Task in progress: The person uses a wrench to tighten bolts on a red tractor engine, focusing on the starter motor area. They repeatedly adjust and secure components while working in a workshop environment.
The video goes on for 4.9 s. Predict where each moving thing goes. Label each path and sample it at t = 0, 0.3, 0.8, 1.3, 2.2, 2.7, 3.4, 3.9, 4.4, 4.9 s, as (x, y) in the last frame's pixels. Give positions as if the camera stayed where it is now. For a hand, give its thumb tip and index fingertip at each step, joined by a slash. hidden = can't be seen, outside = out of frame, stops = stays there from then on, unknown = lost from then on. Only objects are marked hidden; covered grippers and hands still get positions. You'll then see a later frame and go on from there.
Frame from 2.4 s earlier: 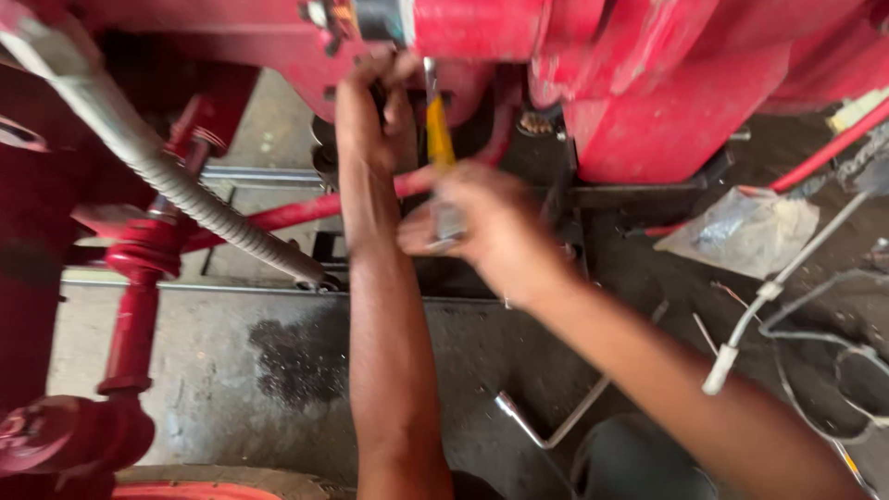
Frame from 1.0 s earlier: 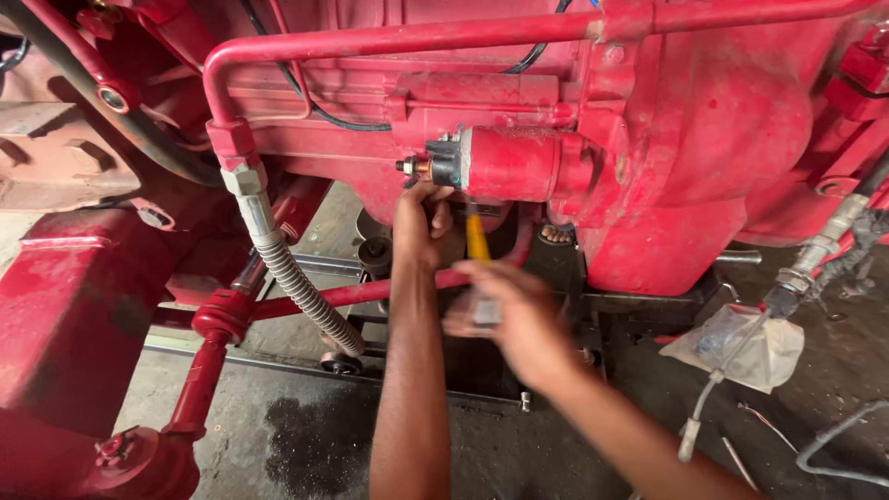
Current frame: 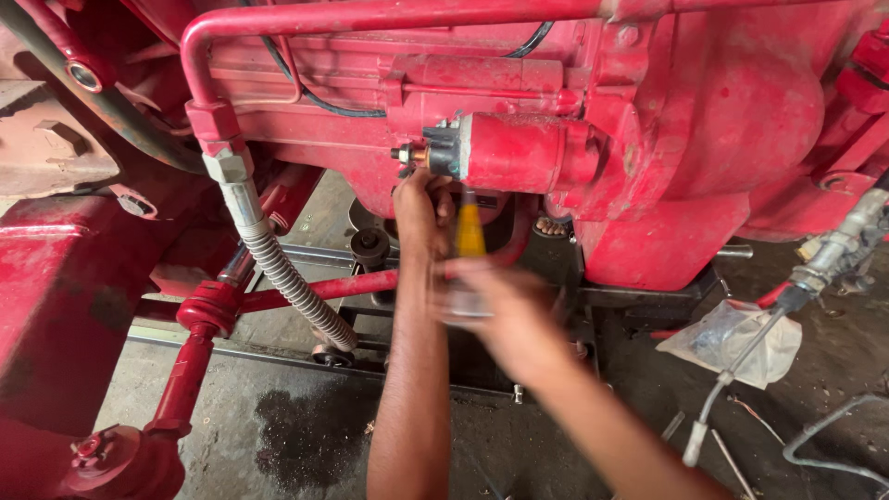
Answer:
ring wrench with yellow band: (469, 236) (445, 248) (402, 206) (520, 361) (534, 437) stops
black metal support bracket: hidden hidden hidden (409, 203) (424, 206) (435, 210) (432, 216) stops
left hand: (435, 173)/(440, 180) (434, 181)/(453, 195) (449, 185)/(453, 191) (451, 170)/(456, 179) (458, 170)/(470, 171) (466, 175)/(475, 181) (464, 171)/(478, 173) (463, 165)/(471, 181) (461, 166)/(470, 180) (459, 171)/(474, 173)
right hand: (477, 260)/(455, 265) (443, 267)/(425, 274) (373, 205)/(355, 218) (524, 389)/(514, 391) (495, 328)/(491, 337) (496, 254)/(505, 224) (489, 265)/(496, 246) (488, 269)/(495, 252) (490, 273)/(487, 248) (484, 262)/(492, 244)

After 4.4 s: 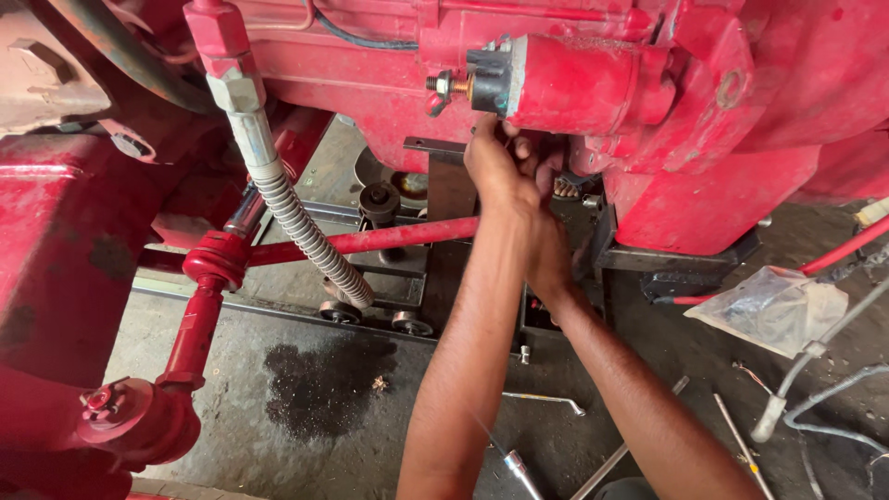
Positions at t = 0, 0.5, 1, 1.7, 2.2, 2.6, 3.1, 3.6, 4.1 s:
black metal support bracket: (449, 162) (448, 165) (450, 158) (452, 158) (448, 158) (484, 139) hidden hidden hidden
left hand: (490, 105)/(500, 121) (487, 111)/(504, 114) (485, 101)/(505, 107) (494, 97)/(509, 109) (481, 113)/(495, 125) (427, 112)/(453, 122) stops
right hand: (512, 227)/(510, 200) (507, 216)/(516, 196) (508, 215)/(520, 195) (510, 215)/(517, 192) (520, 196)/(518, 186) (529, 123)/(516, 125) (526, 106)/(507, 115) (525, 116)/(506, 115) (527, 108)/(510, 116)

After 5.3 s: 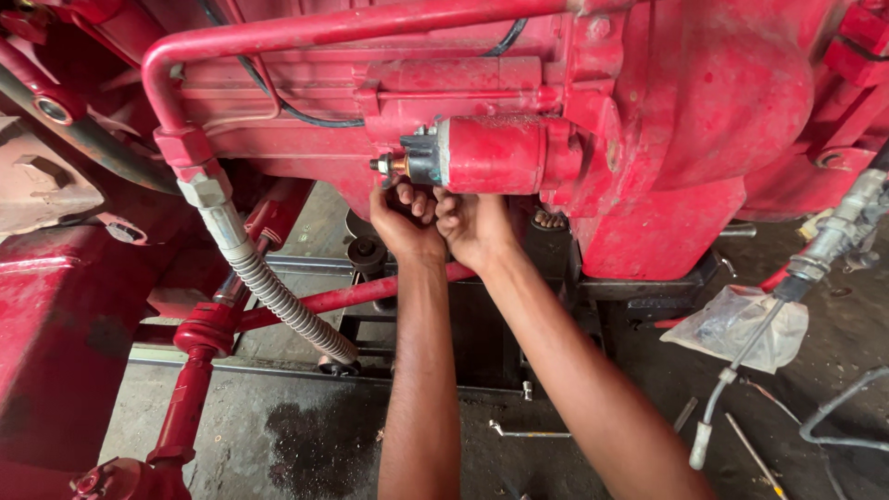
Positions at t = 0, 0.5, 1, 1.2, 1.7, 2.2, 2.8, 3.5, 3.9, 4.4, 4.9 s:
short silver bolt: (528, 390) (528, 390) (528, 390) (528, 390) (528, 390) (549, 406) (567, 272) hidden hidden hidden hidden
black metal support bracket: hidden hidden hidden hidden (445, 239) (432, 207) (448, 222) hidden hidden hidden hidden
left hand: (380, 181)/(394, 185) (386, 180)/(399, 182) (384, 180)/(398, 184) (389, 180)/(404, 198) (419, 213)/(426, 212) (430, 221)/(444, 210) (502, 257)/(517, 256) (432, 198)/(438, 198) (429, 191)/(414, 183) (470, 189)/(446, 182) (484, 197)/(453, 181)
right hand: (472, 165)/(453, 175) (471, 179)/(460, 179) (468, 170)/(457, 179) (485, 236)/(470, 247) (581, 470)/(579, 461) (526, 412)/(516, 402) (510, 291)/(506, 280) (488, 239)/(479, 234) (467, 226)/(458, 217) (479, 222)/(473, 204) (477, 228)/(474, 214)

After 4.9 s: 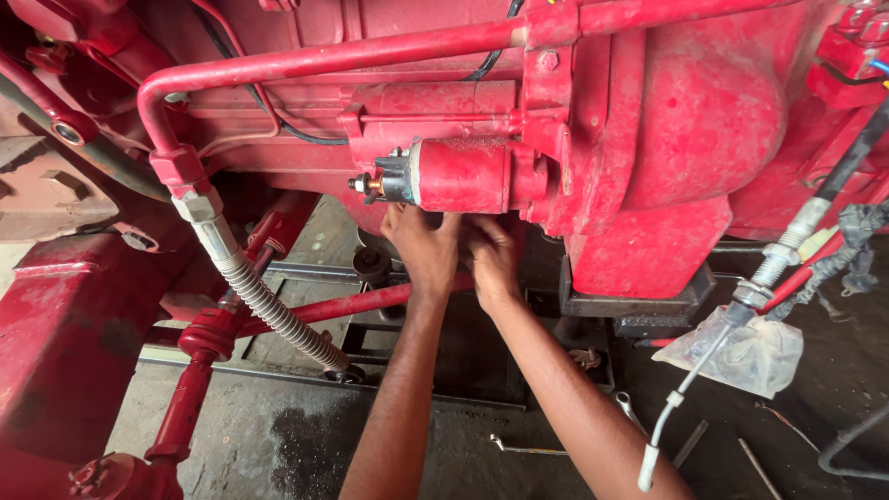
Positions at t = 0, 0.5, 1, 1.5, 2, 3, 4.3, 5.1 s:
black metal support bracket: hidden (431, 217) (407, 216) (406, 216) (406, 211) (387, 198) (381, 197) (380, 202)
left hand: (461, 202)/(431, 187) (461, 210)/(441, 199) (399, 226)/(356, 209) (423, 218)/(381, 205) (415, 217)/(377, 204) (450, 199)/(433, 199) (454, 195)/(435, 188) (456, 196)/(431, 185)
right hand: (465, 232)/(463, 218) (470, 226)/(467, 212) (459, 221)/(466, 207) (465, 211)/(464, 207) (464, 212)/(456, 209) (468, 207)/(451, 200) stops

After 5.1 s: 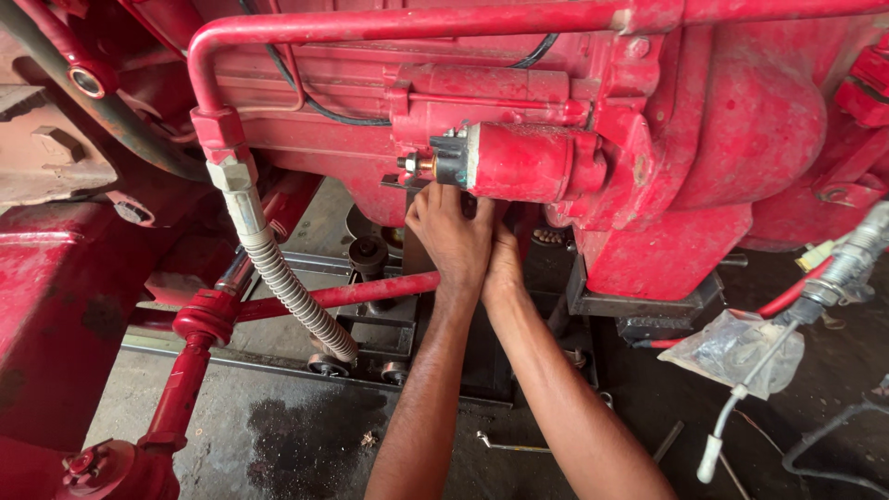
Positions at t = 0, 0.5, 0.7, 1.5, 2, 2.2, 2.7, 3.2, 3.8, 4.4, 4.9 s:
black metal support bracket: (417, 192) (430, 207) stops
left hand: (489, 195)/(465, 181) (457, 217)/(399, 198) (463, 218)/(399, 196) (457, 220)/(394, 201) stops

